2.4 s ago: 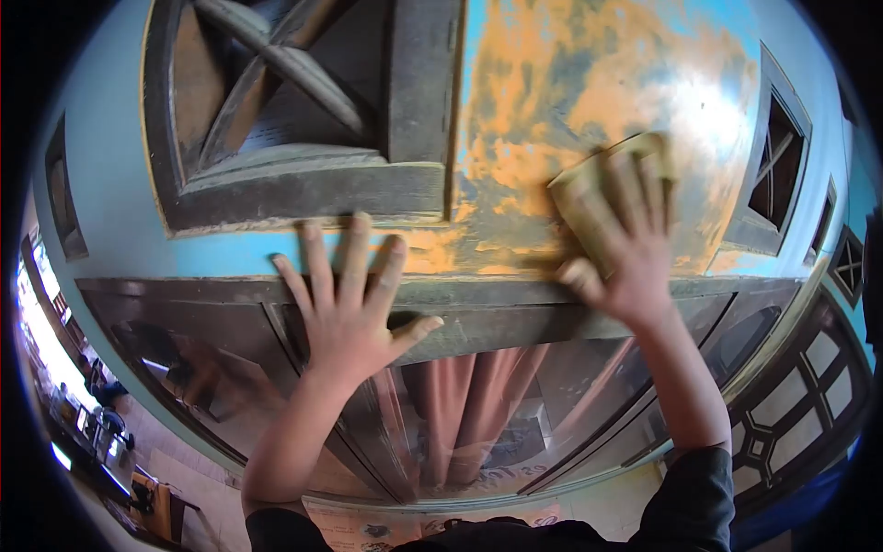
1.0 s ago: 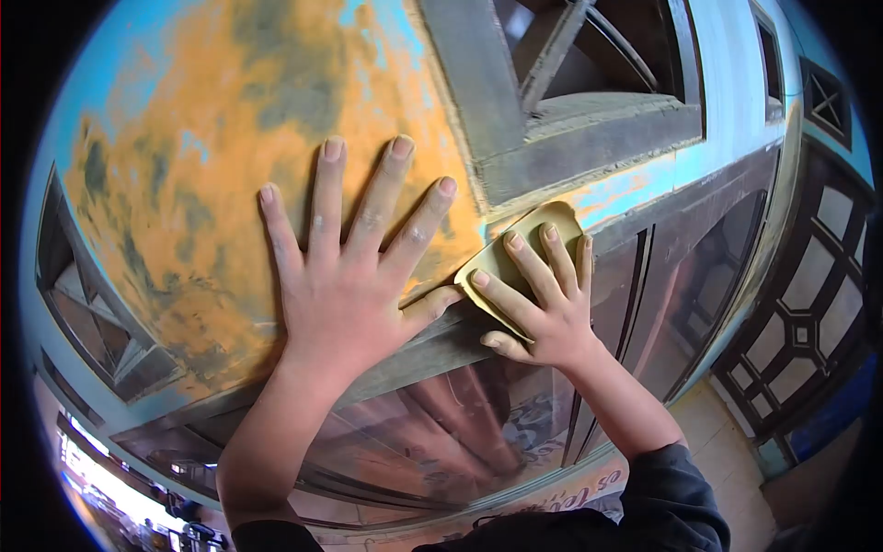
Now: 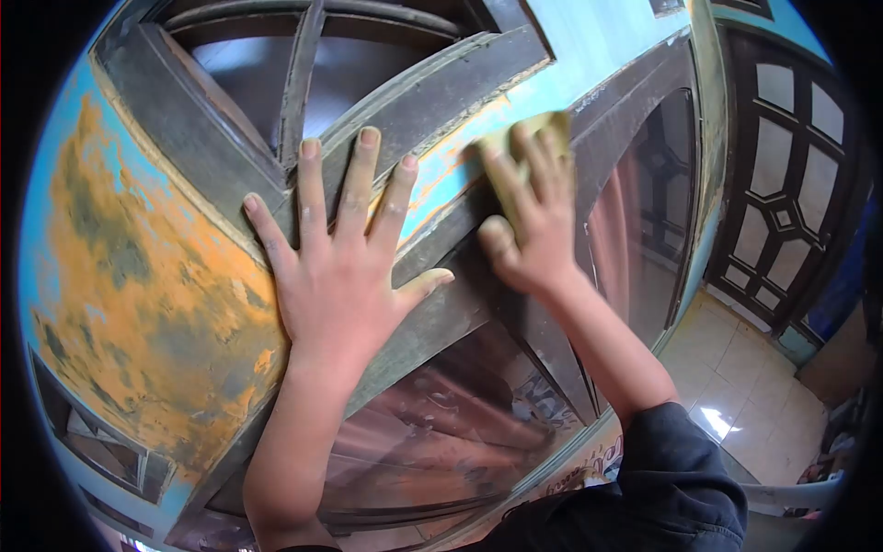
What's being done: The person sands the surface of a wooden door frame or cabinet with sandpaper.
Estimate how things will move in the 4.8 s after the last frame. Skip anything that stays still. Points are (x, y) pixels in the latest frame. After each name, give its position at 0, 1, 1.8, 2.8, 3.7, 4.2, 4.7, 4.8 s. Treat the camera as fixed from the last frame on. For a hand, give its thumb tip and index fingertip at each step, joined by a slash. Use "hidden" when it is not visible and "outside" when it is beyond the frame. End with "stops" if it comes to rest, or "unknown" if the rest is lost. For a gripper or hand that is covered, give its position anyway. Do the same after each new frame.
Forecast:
yellow-green sandpaper sheet: (527, 166) (583, 101) (583, 122) (189, 364) (228, 392) (210, 365) stops
right hand: (460, 246)/(461, 178) (525, 162)/(535, 92) (510, 177)/(528, 104) (240, 402)/(216, 403) (271, 399)/(256, 389) (284, 401)/(260, 399) (281, 385)/(256, 390) (281, 384)/(255, 389)

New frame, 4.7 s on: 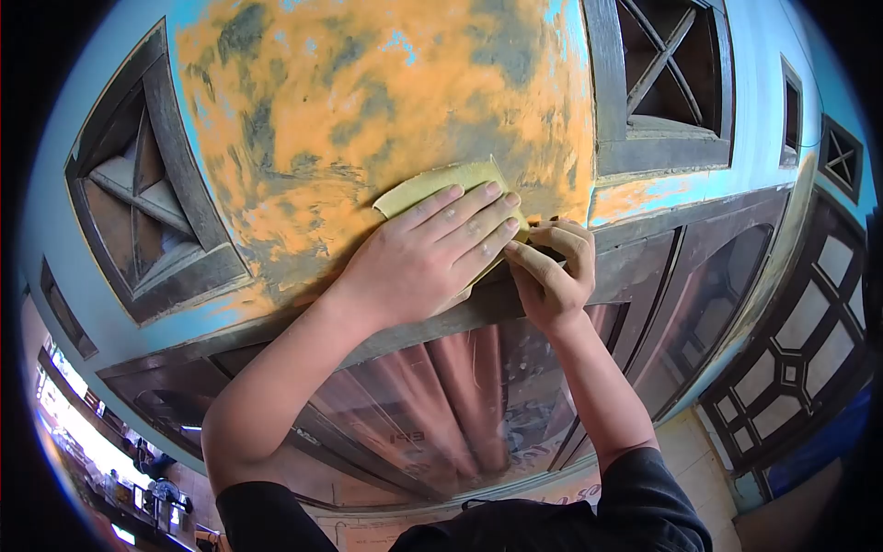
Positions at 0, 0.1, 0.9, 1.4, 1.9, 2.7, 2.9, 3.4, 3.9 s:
yellow-green sandpaper sheet: (448, 200) (450, 197) (207, 5) outside outside (168, 10) (158, 21) outside outside
left hand: (469, 272)/(510, 224) (481, 271)/(519, 218) outside unknown
right hand: (504, 256)/(506, 242) (505, 254)/(507, 240) (437, 4)/outside unknown

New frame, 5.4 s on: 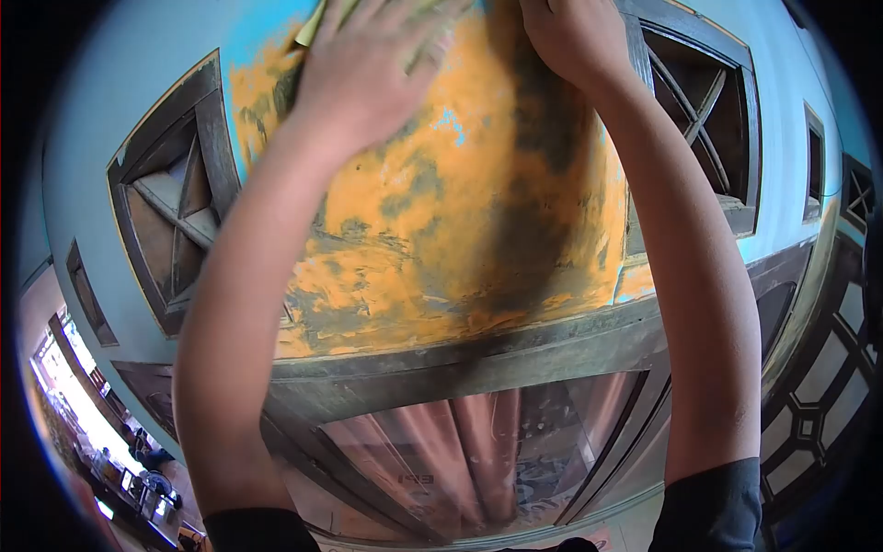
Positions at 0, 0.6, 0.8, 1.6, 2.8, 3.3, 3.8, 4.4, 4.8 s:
yellow-green sandpaper sheet: (352, 17) (317, 24) (262, 22) (320, 23) (334, 41) (309, 20) (336, 15) (383, 29) (348, 23)
left hand: (411, 5)/outside (409, 11)/outside outside (407, 17)/outside (430, 38)/outside (378, 19)/outside (388, 20)/outside (417, 53)/(450, 2) (399, 33)/outside

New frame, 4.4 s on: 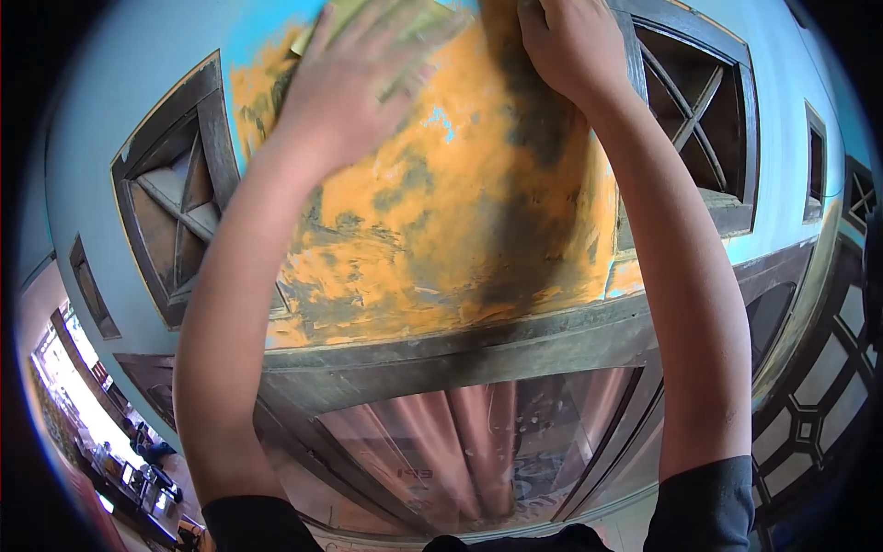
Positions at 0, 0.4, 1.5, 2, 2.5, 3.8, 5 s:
yellow-green sandpaper sheet: (375, 30) (342, 25) (366, 84) (305, 30) (340, 4) (434, 47) hidden
left hand: (408, 53)/(440, 2) (392, 34)/outside (412, 127)/(436, 71) (434, 15)/outside (428, 15)/outside (348, 109)/(357, 86) (331, 3)/outside
right hand: outside outside (540, 5)/outside (582, 29)/outside (585, 45)/outside (420, 159)/(381, 87) outside

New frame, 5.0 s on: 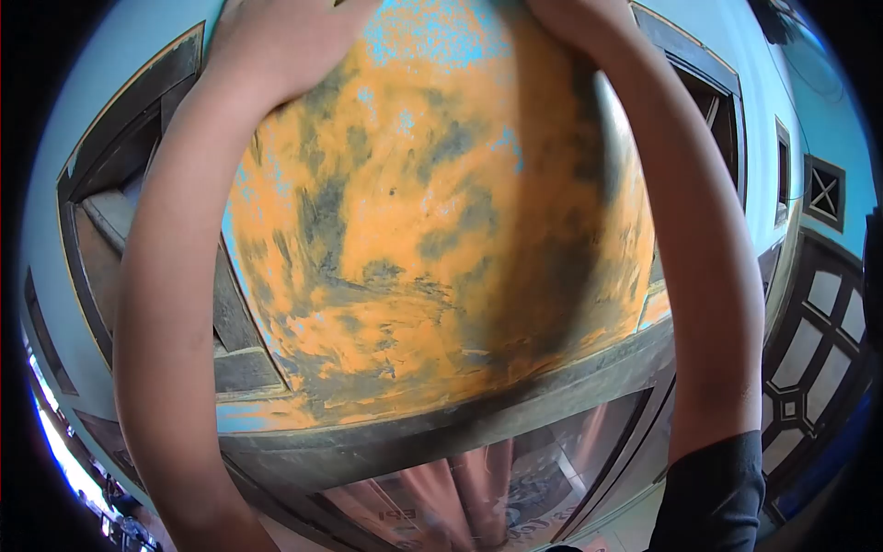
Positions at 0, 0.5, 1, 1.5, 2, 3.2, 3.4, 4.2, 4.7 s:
yellow-green sandpaper sheet: hidden outside outside outside (582, 3) (563, 17) (523, 23) (500, 29) (501, 185)
right hand: outside outside outside (439, 23)/outside (523, 33)/outside (478, 72)/outside (492, 57)/outside (434, 136)/(415, 35) (485, 256)/(451, 173)

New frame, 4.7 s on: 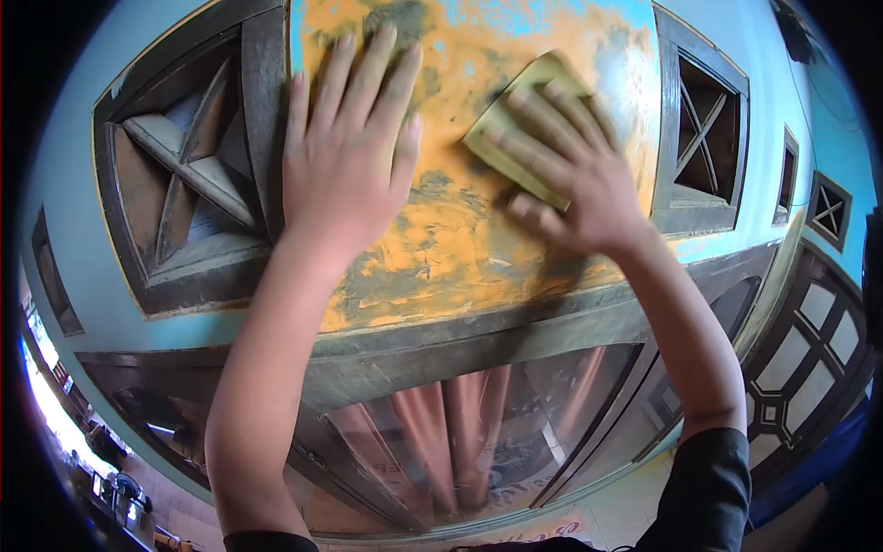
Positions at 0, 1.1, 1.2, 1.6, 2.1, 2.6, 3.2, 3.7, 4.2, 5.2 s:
yellow-green sandpaper sheet: (535, 127) (553, 261) (594, 231) (501, 186) (437, 72) (384, 56) (455, 41) (562, 45) (605, 50) (612, 104)
left hand: (410, 120)/(415, 51) (428, 340)/(407, 283) (433, 336)/(418, 281) (424, 306)/(414, 252) (424, 312)/(420, 267) (426, 317)/(425, 275) (420, 314)/(420, 262) (431, 175)/(434, 96) (407, 41)/outside (415, 110)/(439, 38)
right hand: (517, 181)/(499, 112) (512, 302)/(525, 247) (517, 288)/(526, 234) (498, 227)/(478, 169) (411, 145)/(386, 85) (348, 134)/(320, 71) (444, 78)/(421, 19) (535, 99)/(522, 36) (546, 99)/(549, 33) (566, 161)/(564, 105)

